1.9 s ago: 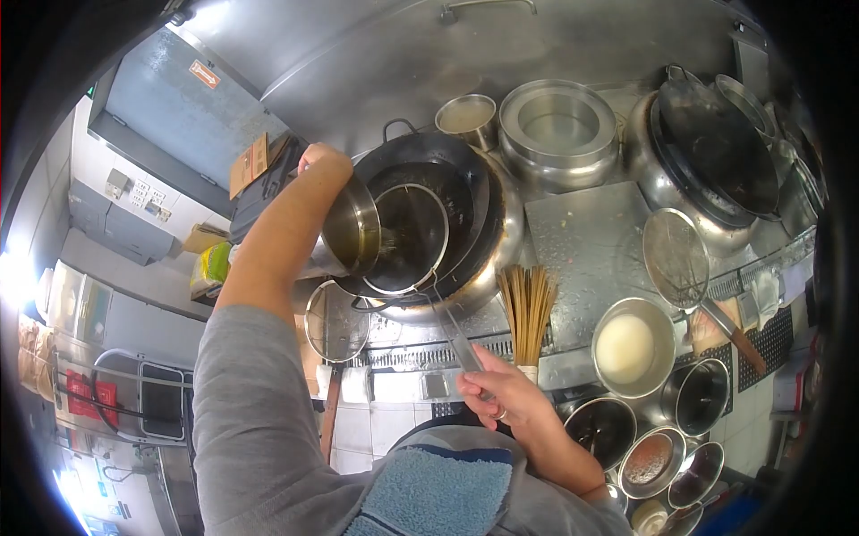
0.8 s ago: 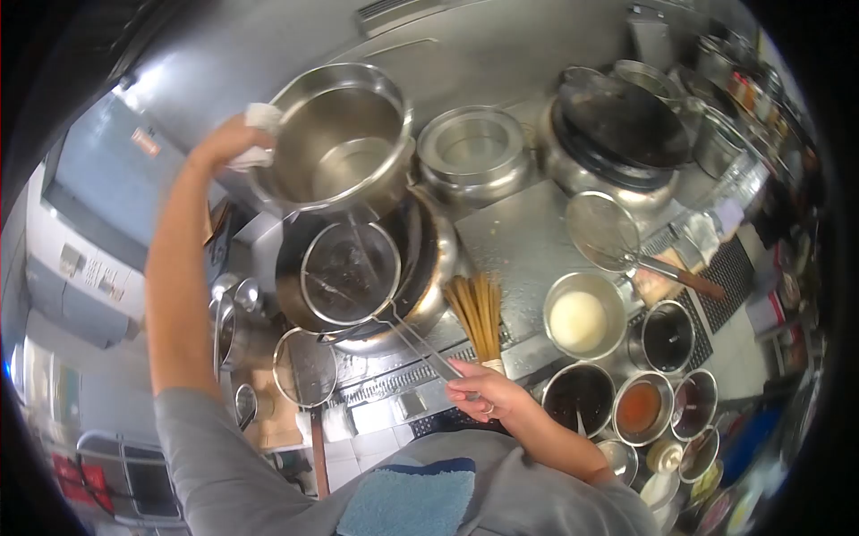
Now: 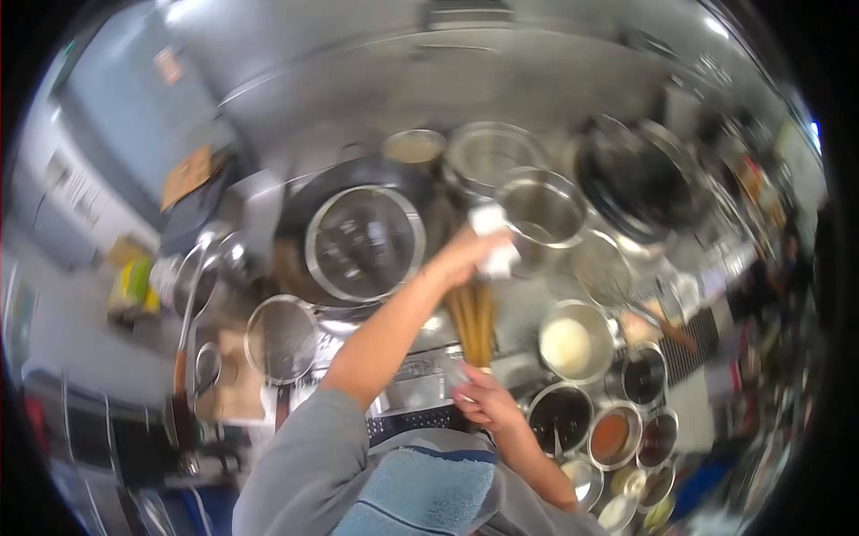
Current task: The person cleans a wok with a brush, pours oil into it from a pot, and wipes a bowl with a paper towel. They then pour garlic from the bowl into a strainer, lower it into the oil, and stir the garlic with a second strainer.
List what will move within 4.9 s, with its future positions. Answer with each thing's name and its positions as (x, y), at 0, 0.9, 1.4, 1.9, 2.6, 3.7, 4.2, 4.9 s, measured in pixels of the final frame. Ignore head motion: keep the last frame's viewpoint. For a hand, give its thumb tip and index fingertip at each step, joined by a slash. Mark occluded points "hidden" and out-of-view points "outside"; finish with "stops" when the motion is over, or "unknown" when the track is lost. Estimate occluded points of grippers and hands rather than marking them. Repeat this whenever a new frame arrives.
fine mesh strainer with metal handle: (365, 244) (294, 174) (307, 96) (537, 189) (547, 198) stops
white cloth: (494, 241) (275, 447) (322, 407) (337, 397) stops
left hand: (508, 237)/(507, 233) (264, 440)/(262, 430) (313, 411)/(303, 390) (345, 404)/(315, 379) (339, 397)/(306, 370) (349, 329)/(348, 323) unknown
right hand: (462, 389)/(457, 365) (289, 182)/(294, 181) (362, 204)/(360, 178) (554, 354)/(557, 333) (616, 326)/(601, 328) outside unknown

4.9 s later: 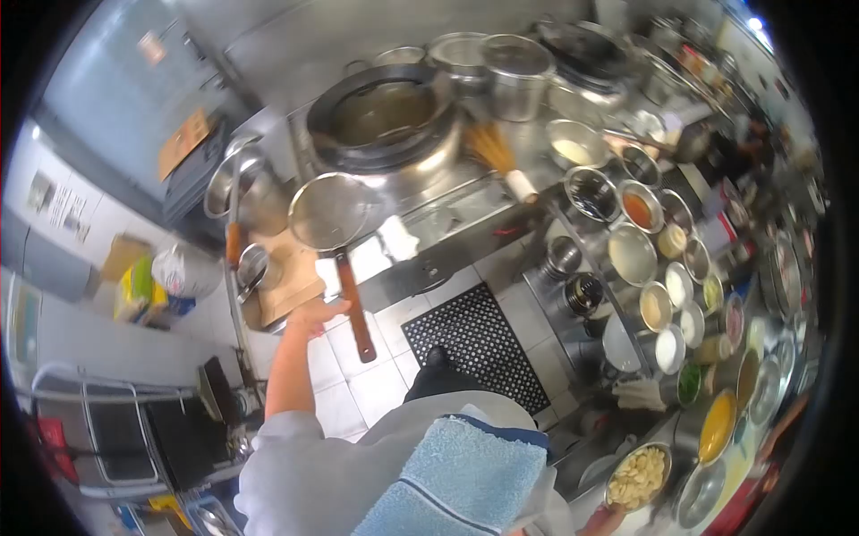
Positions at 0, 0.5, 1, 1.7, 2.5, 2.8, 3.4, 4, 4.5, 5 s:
wire strainer with wooden handle: (330, 212) (315, 202) (306, 172) (351, 107) (365, 104) (372, 107) (378, 106) (380, 104) (385, 104) (387, 104)
small steel bowl: (638, 478) (523, 278) (312, 135) (308, 38) (391, 14) (473, 120) (520, 206) (516, 205) (508, 219) (541, 277)
peeled garlic cloves: (638, 478) (520, 279) (347, 143) (333, 81) (357, 84) (365, 93) (376, 96) (378, 96) (384, 98) (385, 100)
left hand: (350, 305)/(326, 320) (338, 311)/(336, 312) (318, 309)/(320, 306) (328, 188)/(339, 187) (332, 179)/(342, 177) (340, 161)/(349, 161) (352, 141)/(355, 144) (354, 137)/(362, 140) (347, 152)/(357, 153) (349, 151)/(360, 151)
right hand: (625, 494)/(626, 486) (540, 316)/(542, 299) (398, 153)/(393, 139) (365, 61)/(349, 42) (432, 56)/(438, 42) (504, 160)/(507, 147) (539, 240)/(548, 221) (535, 238)/(542, 221) (528, 251)/(535, 233) (547, 311)/(558, 293)

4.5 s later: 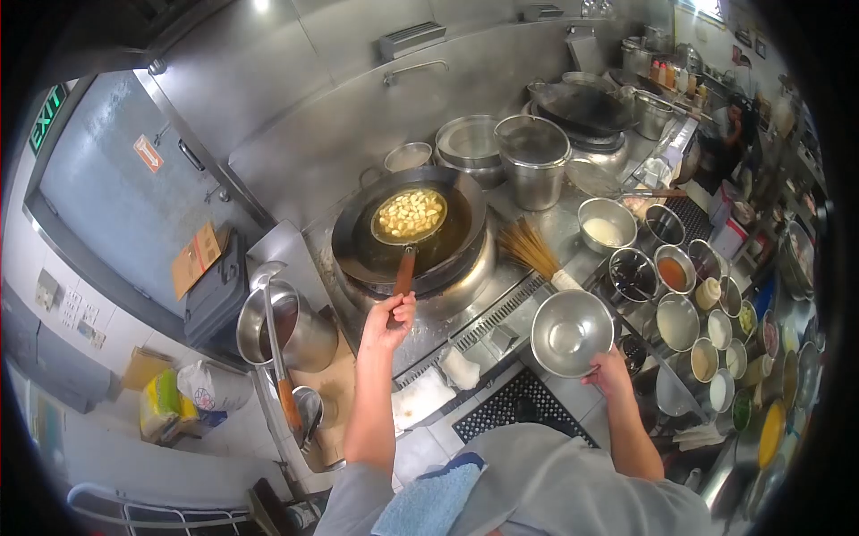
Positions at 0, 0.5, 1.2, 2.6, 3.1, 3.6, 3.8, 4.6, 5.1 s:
small steel bowl: (572, 334) (606, 377) (676, 425) (714, 521) stops
left hand: (399, 295)/(409, 293) (401, 294)/(413, 291) (451, 355)/(460, 355) (545, 387)/(544, 388) (543, 398)/(544, 396) (502, 469)/(500, 465) (500, 484)/(498, 478) (438, 466)/(436, 463) (476, 486)/(471, 485)
right hand: (594, 360)/(595, 338) (618, 408)/(623, 387) (677, 456)/(681, 443) (707, 520)/(701, 521) (690, 451)/(689, 451) (669, 446)/(665, 447) (652, 444)/(645, 451) (557, 340)/(559, 337) (550, 310)/(553, 314)

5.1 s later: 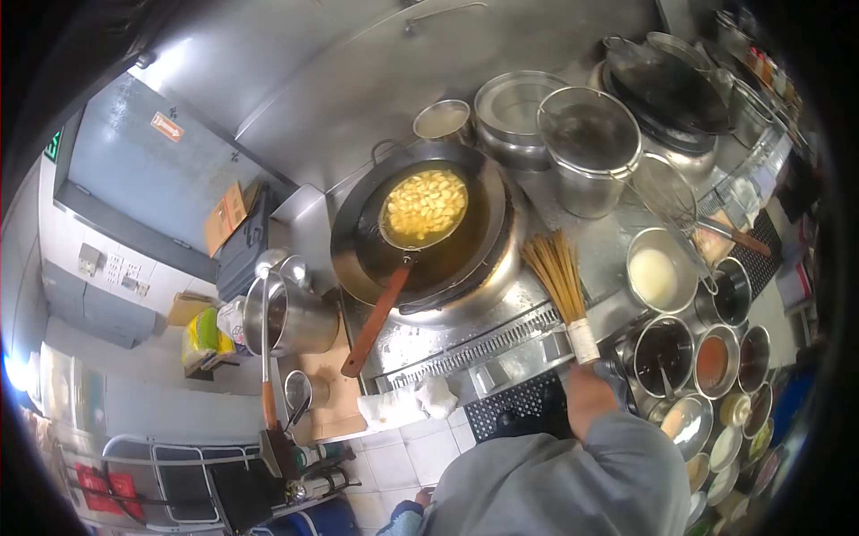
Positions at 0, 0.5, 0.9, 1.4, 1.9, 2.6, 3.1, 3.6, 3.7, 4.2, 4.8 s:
wire strainer with wooden handle: (423, 210) (423, 210) (423, 210) (423, 210) (422, 209) (420, 208) (417, 214) (422, 252) stops
peeled garlic cloves: (425, 205) (425, 205) (425, 205) (425, 205) (425, 203) (421, 204) (419, 210) (434, 234) (434, 234) (434, 234) hidden
left hand: (440, 486)/(439, 482) (442, 481)/(440, 476) (439, 485)/(438, 481) (403, 433)/(405, 428) (367, 361)/(359, 342) (375, 354)/(368, 337) (377, 360)/(366, 338) (504, 476)/(518, 465) (510, 515)/(527, 509) outside/(537, 533) outside
right hand: (576, 330)/(579, 332) (576, 332)/(577, 335) (574, 333)/(575, 336) (576, 365)/(574, 367) (581, 374)/(580, 376) (585, 394)/(584, 394) (582, 402)/(583, 400) (554, 510)/(554, 510) outside outside outside

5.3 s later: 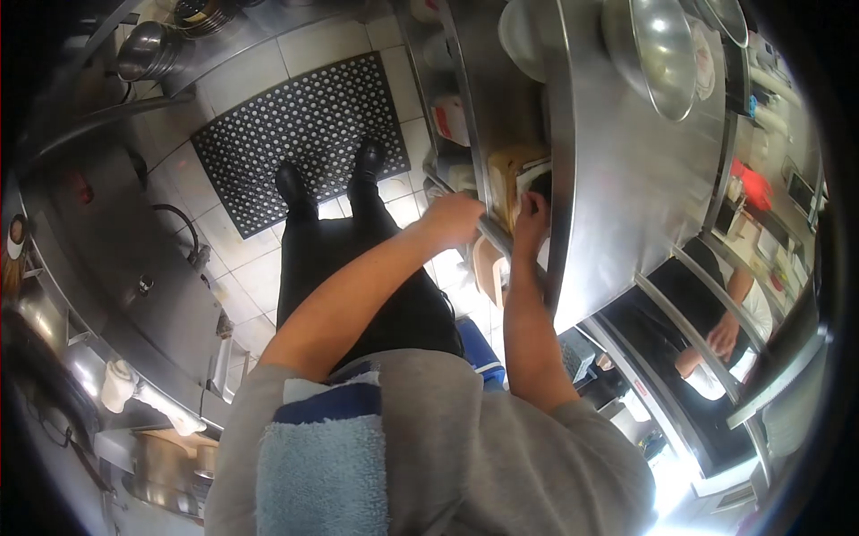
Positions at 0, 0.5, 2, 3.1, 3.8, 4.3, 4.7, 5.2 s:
white paper towels: hidden hidden hidden hidden hidden (526, 217) (522, 210) (512, 183)
left hand: (467, 222)/(474, 218) (530, 194)/(524, 191) (520, 192)/(523, 187) (532, 197)/(532, 194) (524, 196)/(529, 188) (526, 197)/(530, 194) (522, 202)/(519, 199) (500, 205)/(492, 203)
right hand: (526, 196)/(529, 194) (532, 206)/(537, 204) (548, 216)/(555, 222) (546, 220)/(549, 223) (538, 210)/(537, 209) (537, 212)/(537, 211) (526, 212)/(529, 206) (539, 209)/(554, 210)

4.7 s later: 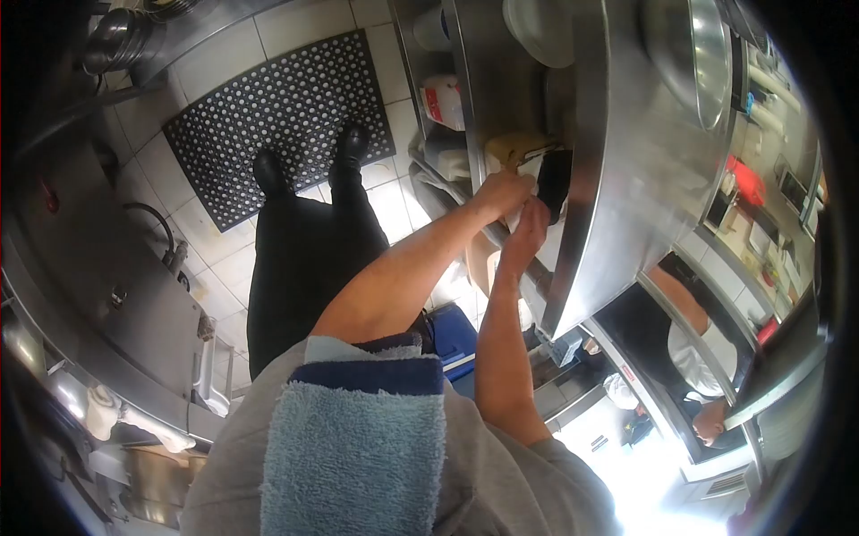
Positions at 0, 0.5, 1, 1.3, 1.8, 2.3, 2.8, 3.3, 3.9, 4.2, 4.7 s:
white paper towels: (525, 204) (521, 177) (304, 316) (265, 437) outside (383, 513) (269, 490) (360, 512) (775, 182) (759, 103) (715, 52)
left hand: (524, 195)/(521, 192) (507, 203)/(497, 199) (256, 309)/(309, 254) (177, 464)/(203, 384) outside outside (249, 511)/(249, 449) (328, 508)/(329, 467) unknown
right hand: (530, 207)/(532, 200) (540, 201)/(555, 202) (402, 320)/(414, 286) (428, 426)/(471, 362) outside (482, 398)/(468, 411) (370, 518)/(362, 465) (438, 530)/(460, 517) (754, 205)/(757, 174) (764, 136)/(765, 120) (705, 82)/(703, 65)

